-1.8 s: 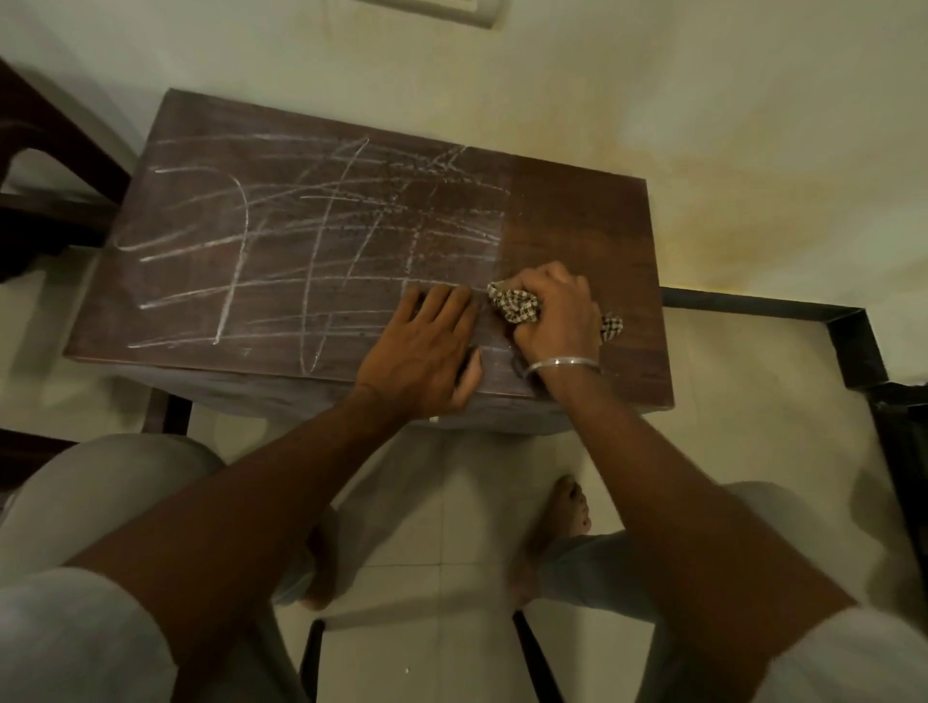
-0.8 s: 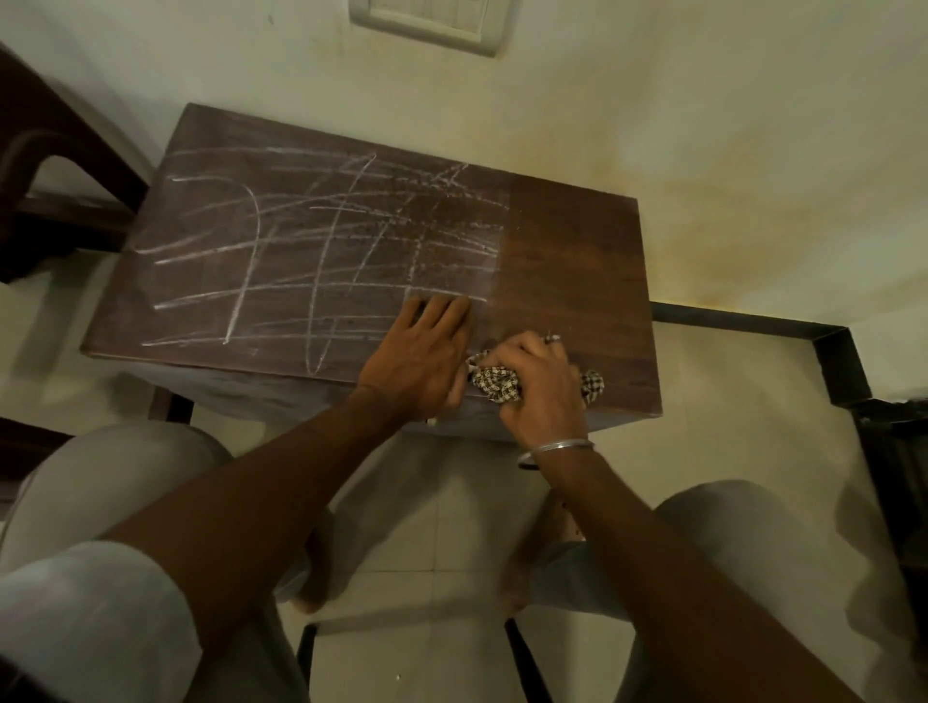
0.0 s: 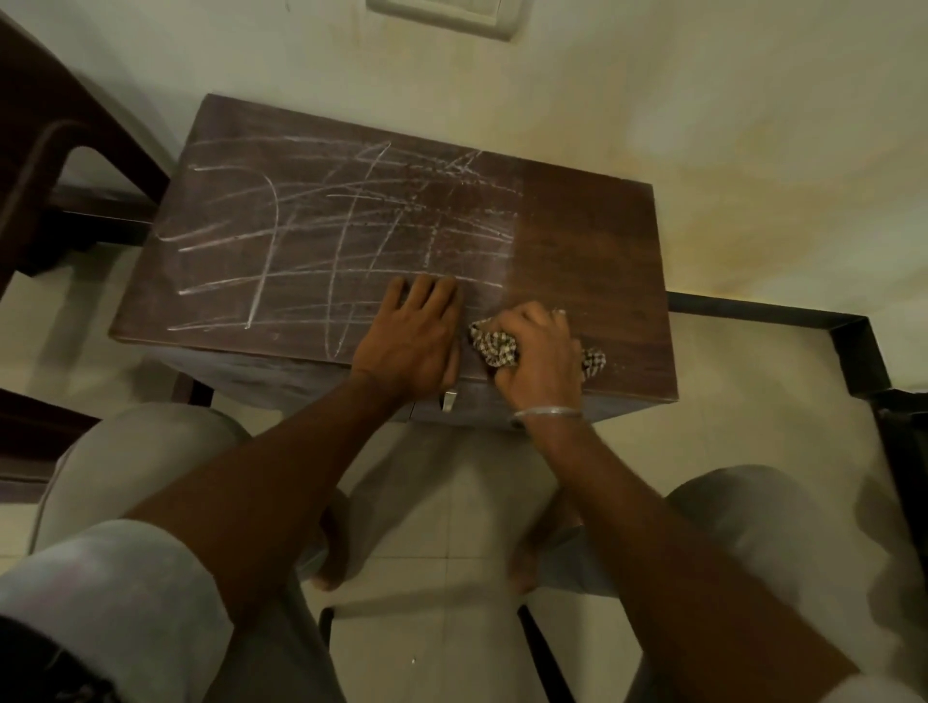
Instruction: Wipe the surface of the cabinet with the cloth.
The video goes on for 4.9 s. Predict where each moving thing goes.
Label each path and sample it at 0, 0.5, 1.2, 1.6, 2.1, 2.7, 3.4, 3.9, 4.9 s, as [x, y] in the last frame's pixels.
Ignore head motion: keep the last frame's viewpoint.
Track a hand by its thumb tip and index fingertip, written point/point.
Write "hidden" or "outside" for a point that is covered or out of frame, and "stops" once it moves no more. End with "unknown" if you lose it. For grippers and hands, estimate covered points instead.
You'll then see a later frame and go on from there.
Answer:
black and white checkered cloth: [502, 348] [496, 360] [496, 294] [500, 283] [504, 250] [504, 248] [509, 225] [509, 198] [490, 166]
right hand: [504, 368]/[485, 331] [498, 377]/[478, 339] [499, 318]/[481, 280] [502, 304]/[486, 269] [508, 270]/[492, 238] [508, 267]/[488, 234] [511, 238]/[494, 211] [513, 209]/[495, 187] [493, 181]/[474, 155]

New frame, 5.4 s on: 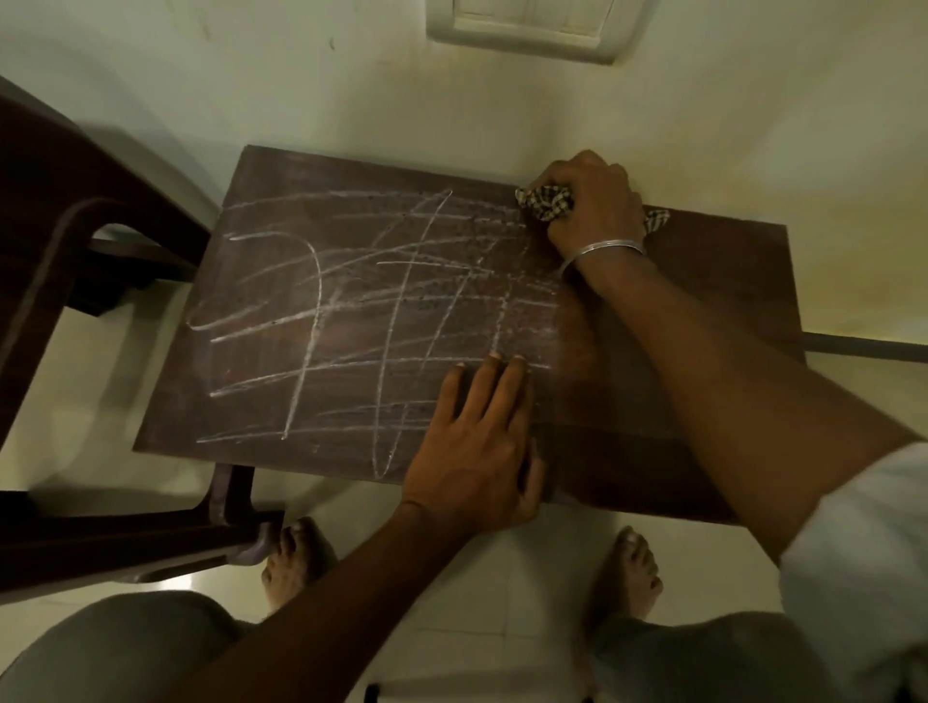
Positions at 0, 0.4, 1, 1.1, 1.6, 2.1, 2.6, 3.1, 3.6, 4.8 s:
black and white checkered cloth: [554, 201] [547, 236] [546, 244] [546, 285] [541, 337] [530, 356] [534, 359] [532, 376] [519, 415] [458, 478]
left hand: [533, 445]/[514, 378] [521, 424]/[489, 365] [495, 423]/[468, 364] [496, 424]/[467, 364] [493, 422]/[467, 365] [494, 422]/[467, 363] [494, 420]/[467, 363] [463, 413]/[447, 358] [435, 412]/[412, 356] [401, 428]/[381, 400]
right hand: [565, 223]/[533, 192] [552, 253]/[525, 224] [552, 265]/[522, 230] [551, 306]/[522, 269] [541, 353]/[513, 318] [535, 375]/[506, 339] [540, 377]/[507, 343] [537, 396]/[505, 362] [529, 440]/[495, 399] [472, 506]/[430, 457]

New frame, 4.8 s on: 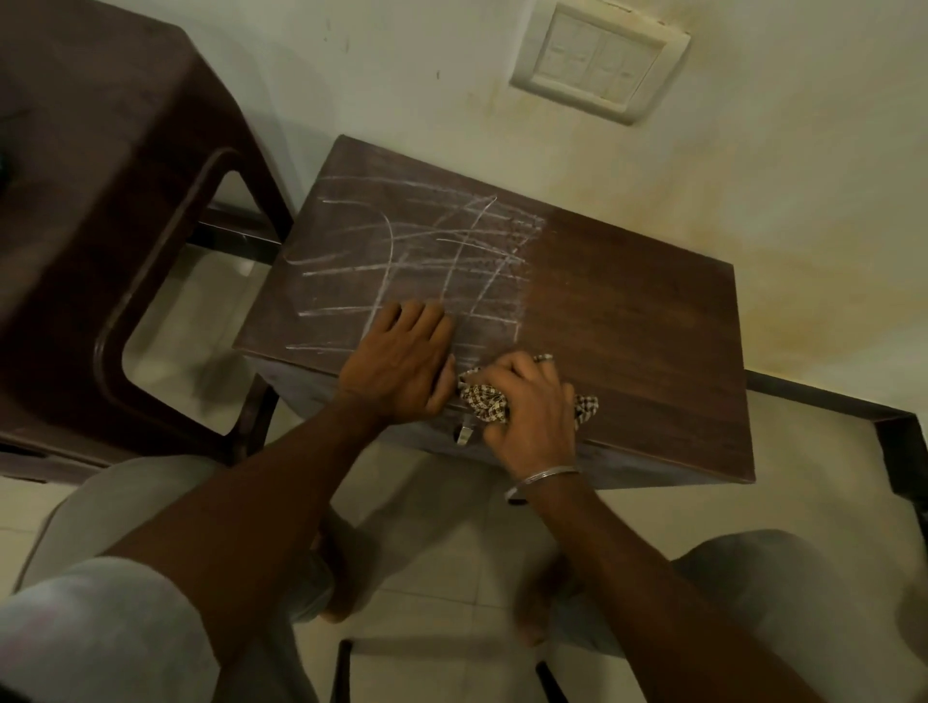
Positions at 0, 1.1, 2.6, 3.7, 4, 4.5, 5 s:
black and white checkered cloth: [490, 403] [516, 304] [534, 232] [508, 203] [490, 271] [484, 295] [469, 342]
left hand: [452, 357]/[434, 338] [451, 359]/[440, 316] [450, 359]/[439, 316] [446, 363]/[436, 320] [445, 364]/[436, 319] [445, 366]/[435, 325] [430, 344]/[422, 307]
right hand: [497, 427]/[471, 383] [520, 328]/[503, 291] [539, 245]/[524, 220] [512, 219]/[498, 197] [492, 287]/[476, 253] [484, 313]/[470, 281] [470, 360]/[457, 322]

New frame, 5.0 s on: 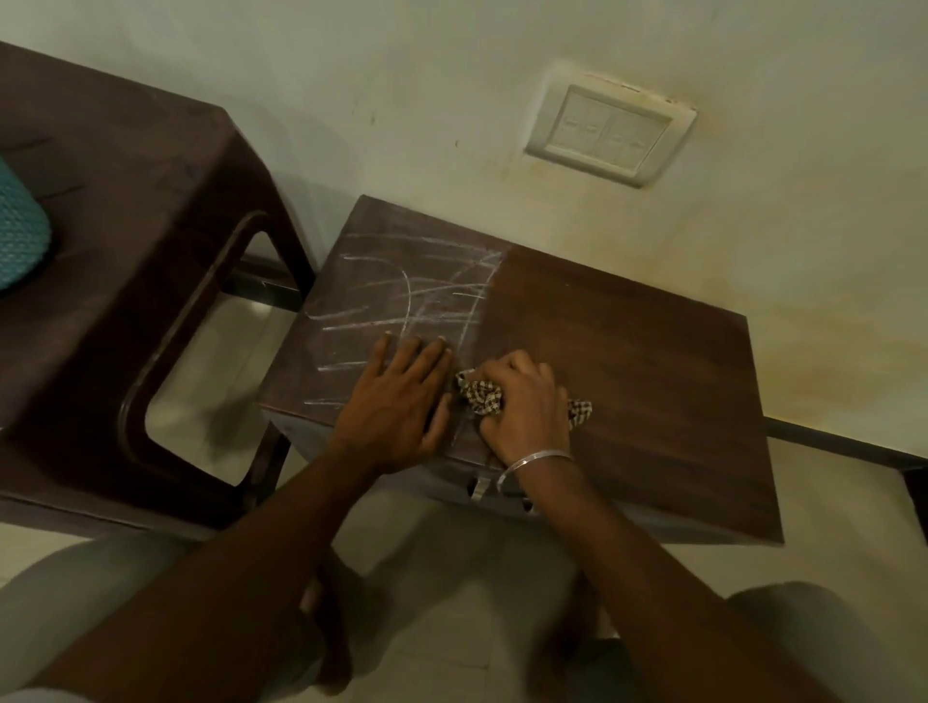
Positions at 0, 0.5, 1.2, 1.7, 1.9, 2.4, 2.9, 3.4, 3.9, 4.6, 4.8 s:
black and white checkered cloth: [486, 397] [466, 429] [458, 412] [455, 394] [436, 436] [453, 381] [469, 334] [477, 308] [486, 287] [496, 238] [481, 262]
left hand: [447, 399]/[439, 360] [422, 398]/[412, 353] [416, 403]/[408, 361] [406, 391]/[402, 355] [364, 365]/[348, 333] [343, 359]/[327, 315] [342, 360]/[331, 318] [341, 359]/[331, 318] [339, 357]/[329, 316] [339, 362]/[328, 317] [339, 365]/[326, 319]
right hand: [487, 415]/[473, 377] [475, 452]/[454, 408] [463, 441]/[448, 396] [464, 421]/[444, 376] [454, 461]/[422, 418] [465, 403]/[445, 363] [472, 359]/[462, 322] [484, 330]/[472, 295] [490, 307]/[477, 269] [506, 256]/[492, 231] [486, 279]/[475, 251]

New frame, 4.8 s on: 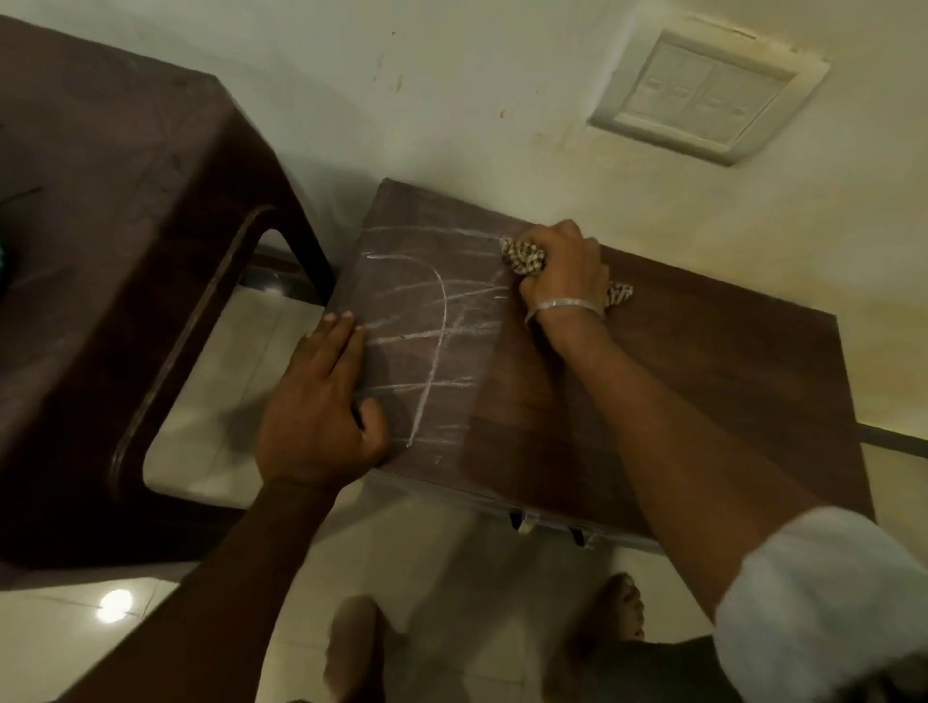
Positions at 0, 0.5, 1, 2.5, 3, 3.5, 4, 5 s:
black and white checkered cloth: [528, 258] [513, 266] [509, 277] [466, 372] [455, 408] [434, 415] [412, 430] [452, 355]
left hand: [368, 391]/[350, 332] [366, 392]/[350, 332] [367, 394]/[353, 329] [370, 388]/[352, 330] [316, 372]/[318, 345] [295, 372]/[325, 351] [301, 374]/[313, 339] [323, 365]/[319, 321]
right hand: [533, 279]/[520, 245] [521, 283]/[498, 253] [516, 292]/[492, 261] [474, 393]/[447, 350] [465, 435]/[439, 389] [438, 443]/[419, 399] [422, 458]/[398, 414] [463, 378]/[439, 337]

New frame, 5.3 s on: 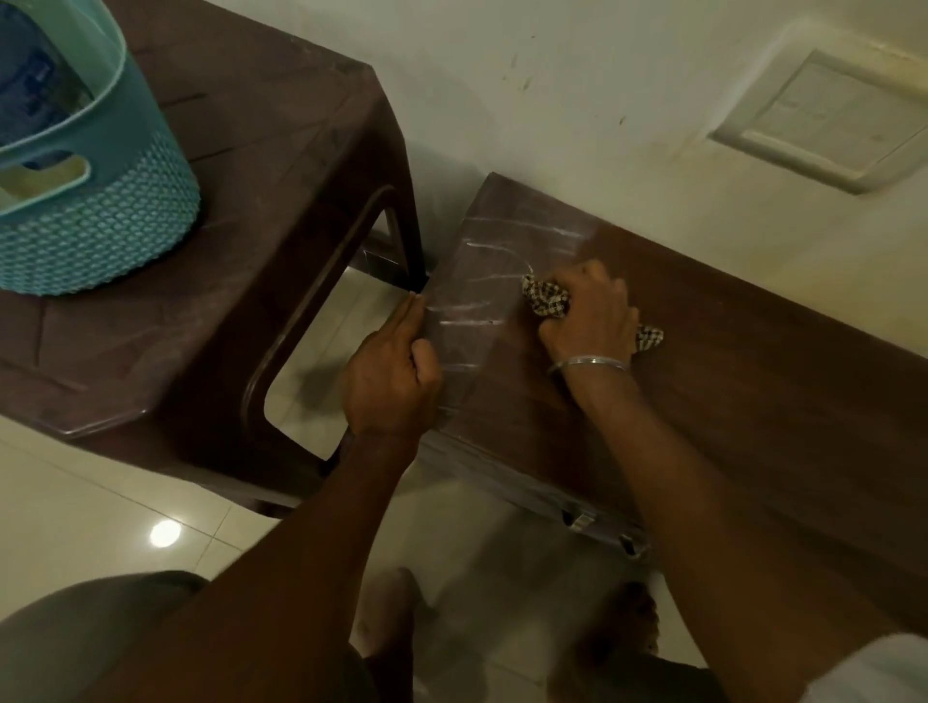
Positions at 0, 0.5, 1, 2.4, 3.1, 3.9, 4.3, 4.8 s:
black and white checkered cloth: [551, 299] [564, 278] [579, 233] [561, 206] [529, 275] [513, 274] [492, 308] [473, 335]
right hand: [555, 321]/[543, 283] [568, 301]/[556, 260] [582, 253]/[574, 220] [564, 225]/[552, 198] [536, 293]/[513, 258] [519, 294]/[503, 259] [497, 330]/[481, 294] [478, 357]/[457, 318]

